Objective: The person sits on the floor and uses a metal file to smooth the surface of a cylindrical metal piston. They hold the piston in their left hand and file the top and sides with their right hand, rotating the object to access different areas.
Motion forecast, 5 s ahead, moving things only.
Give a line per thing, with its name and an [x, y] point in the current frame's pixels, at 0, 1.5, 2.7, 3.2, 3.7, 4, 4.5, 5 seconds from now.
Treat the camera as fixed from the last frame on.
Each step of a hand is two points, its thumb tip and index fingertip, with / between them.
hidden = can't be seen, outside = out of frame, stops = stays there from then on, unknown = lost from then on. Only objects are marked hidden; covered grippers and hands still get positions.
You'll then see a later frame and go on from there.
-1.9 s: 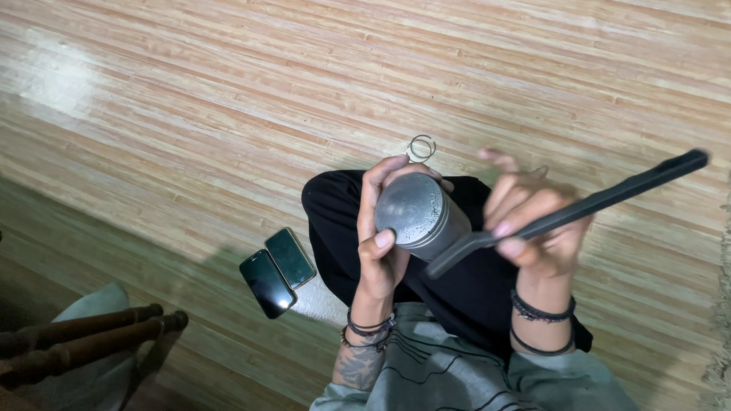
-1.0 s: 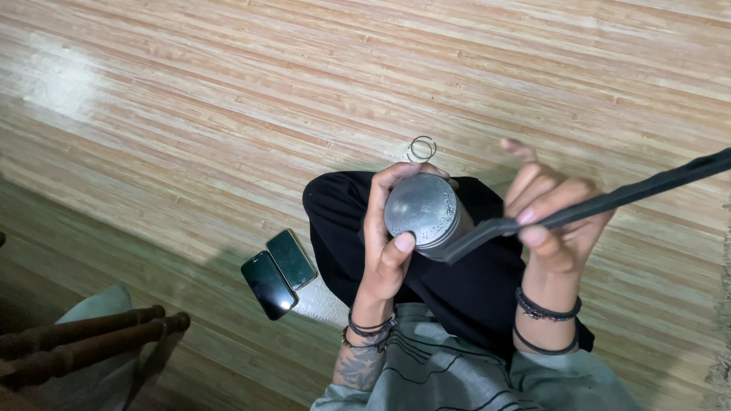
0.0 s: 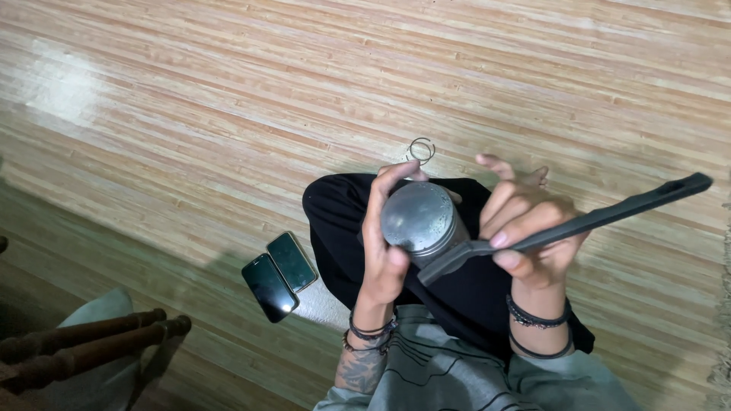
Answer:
cylindrical metal piston: [424, 223] [421, 225] [421, 240] [420, 230] [428, 223] [429, 220] [426, 223] [421, 226]
long dark angled filing tool: [568, 228] [578, 221] [565, 196] [558, 213] [564, 212] [574, 209] [584, 200] [550, 220]
left hand: [396, 256]/[416, 167] [417, 272]/[418, 180] [367, 253]/[425, 175] [420, 273]/[409, 173] [399, 231]/[408, 174] [405, 227]/[411, 171] [389, 225]/[402, 162] [382, 228]/[404, 165]
right hand: [500, 254]/[498, 246] [517, 253]/[515, 237] [528, 224]/[521, 211] [510, 237]/[508, 224] [505, 237]/[507, 225] [511, 235]/[514, 222] [520, 229]/[517, 216] [493, 257]/[491, 244]

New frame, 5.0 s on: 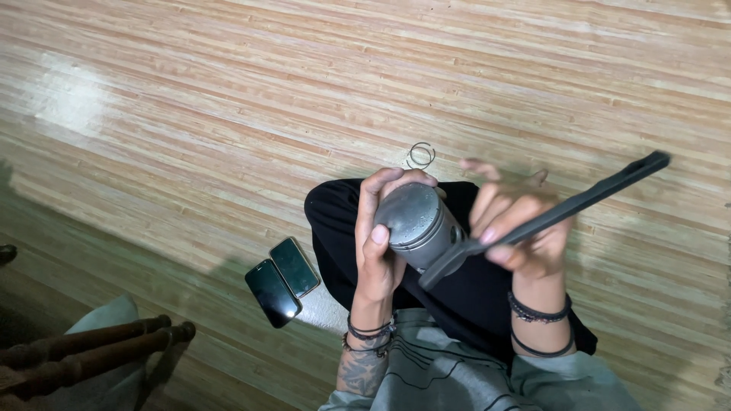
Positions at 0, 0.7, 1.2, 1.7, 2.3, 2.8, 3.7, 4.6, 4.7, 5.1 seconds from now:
cylindrical metal piston: [419, 227] [413, 227] [416, 219] [417, 215] [418, 213] [417, 212] [416, 213] [413, 208] [410, 209] [409, 217]
long dark angled filing tool: [546, 219] [563, 207] [543, 223] [576, 199] [583, 197] [558, 210] [555, 206] [536, 202] [555, 186] [558, 197]
left hand: [380, 230]/[402, 167] [370, 228]/[391, 170] [379, 224]/[396, 166] [379, 228]/[398, 160] [402, 242]/[393, 164] [416, 244]/[381, 162] [428, 240]/[378, 161] [372, 231]/[379, 162] [361, 226]/[376, 161] [353, 233]/[378, 163]
right hand: [491, 256]/[488, 244] [506, 237]/[503, 226] [474, 260]/[476, 250] [511, 229]/[509, 218] [515, 222]/[518, 215] [490, 244]/[489, 230] [487, 242]/[489, 233] [482, 241]/[483, 233] [508, 220]/[504, 209] [506, 233]/[503, 223]

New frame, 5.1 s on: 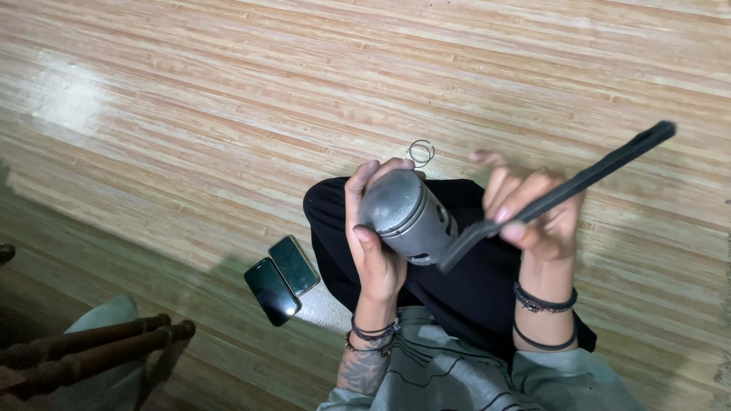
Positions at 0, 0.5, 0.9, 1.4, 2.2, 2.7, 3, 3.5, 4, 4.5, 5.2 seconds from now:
cylindrical metal piston: [408, 216] [413, 220] [412, 221] [413, 225] [398, 227] [397, 224] [396, 227] [398, 238] [405, 246] [426, 252] [394, 213]
long dark angled filing tool: [557, 195] [561, 193] [559, 203] [555, 193] [541, 189] [534, 208] [553, 199] [547, 191] [527, 209] [541, 196] [549, 169]
left hand: [352, 232]/[377, 161] [361, 234]/[388, 164] [364, 234]/[391, 166] [448, 272]/[389, 157] [386, 246]/[370, 154] [391, 240]/[360, 159] [392, 244]/[359, 166] [391, 269]/[366, 169] [366, 266]/[423, 190] [412, 255]/[453, 194] [330, 205]/[387, 144]
right hand: [506, 232]/[502, 222] [513, 227]/[508, 216] [504, 242]/[501, 229] [515, 220]/[508, 208] [503, 214]/[499, 205] [482, 251]/[481, 235] [499, 234]/[498, 225] [520, 220]/[513, 208] [498, 241]/[491, 229] [514, 223]/[505, 214] [540, 182]/[526, 171]

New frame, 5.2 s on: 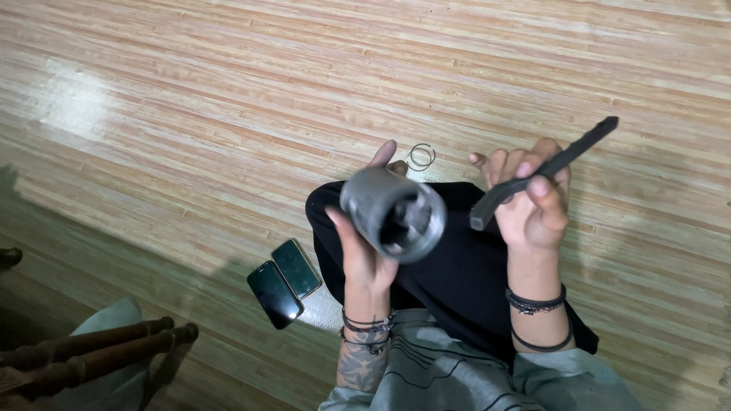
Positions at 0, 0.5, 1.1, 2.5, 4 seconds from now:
cylindrical metal piston: [393, 213] [413, 199] [432, 214] [424, 220] [415, 210]
long dark angled filing tool: [545, 170] [544, 199] [553, 193] [543, 196] [558, 181]
left hand: [329, 206]/[386, 146] [346, 195]/[398, 161] [422, 224]/[408, 157] [411, 221]/[409, 161] [407, 242]/[412, 167]
right hand: [536, 183]/[523, 172] [512, 219]/[508, 206] [525, 217]/[508, 206] [514, 218]/[502, 208] [522, 201]/[512, 193]

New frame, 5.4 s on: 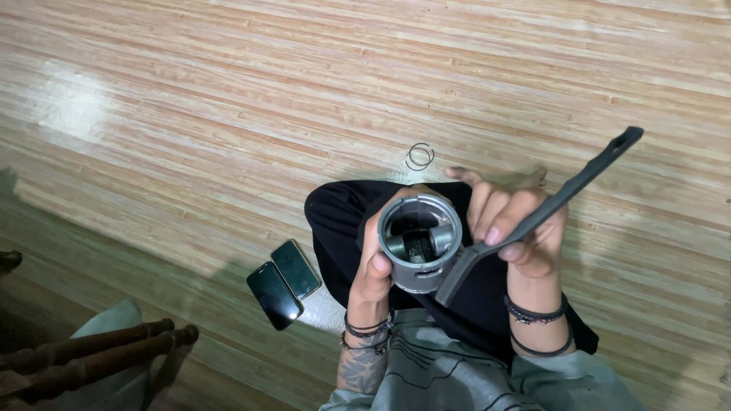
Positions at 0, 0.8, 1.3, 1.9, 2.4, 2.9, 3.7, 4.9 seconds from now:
cylindrical metal piston: [420, 240] [426, 242] [431, 243] [437, 243] [441, 235] [444, 226] [443, 220] [423, 221]
long dark angled filing tool: [539, 215] [576, 201] [569, 220] [579, 217] [587, 215] [589, 213] [570, 223] [578, 211]
left hand: [381, 255]/[439, 203] [394, 256]/[445, 201] [394, 256]/[444, 210] [402, 259]/[451, 210] [421, 260]/[442, 196] [416, 251]/[433, 174] [428, 250]/[433, 185] [392, 255]/[424, 179]
right hand: [504, 255]/[494, 244] [534, 237]/[523, 227] [526, 255]/[512, 247] [536, 251]/[523, 244] [536, 249]/[527, 238] [550, 233]/[540, 228] [506, 259]/[497, 250] [517, 242]/[509, 233]

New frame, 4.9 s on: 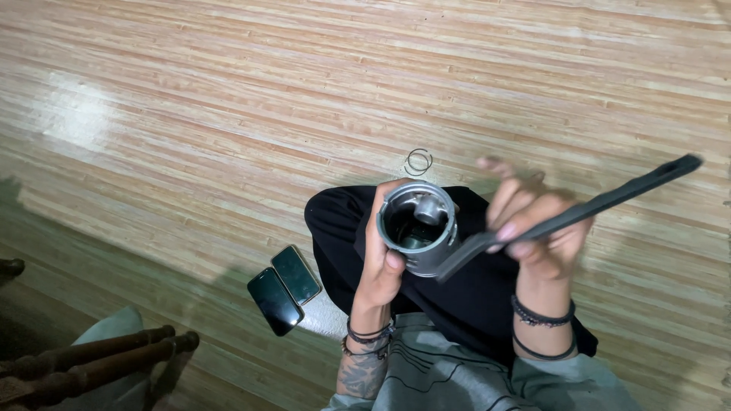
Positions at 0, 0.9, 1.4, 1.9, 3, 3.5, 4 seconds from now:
long dark angled filing tool: [570, 216] [559, 206] [538, 230] [554, 199] [541, 209] [544, 208] [543, 203]
left hand: [389, 260]/[421, 186] [370, 247]/[421, 200] [361, 231]/[431, 209] [354, 213]/[400, 195] [444, 270]/[410, 188] [389, 239]/[428, 175] [410, 246]/[438, 183]
right hand: [512, 247]/[504, 238] [515, 236]/[503, 226] [484, 271]/[475, 261] [508, 230]/[498, 223] [489, 248]/[483, 240] [502, 239]/[491, 232] [510, 229]/[499, 222]

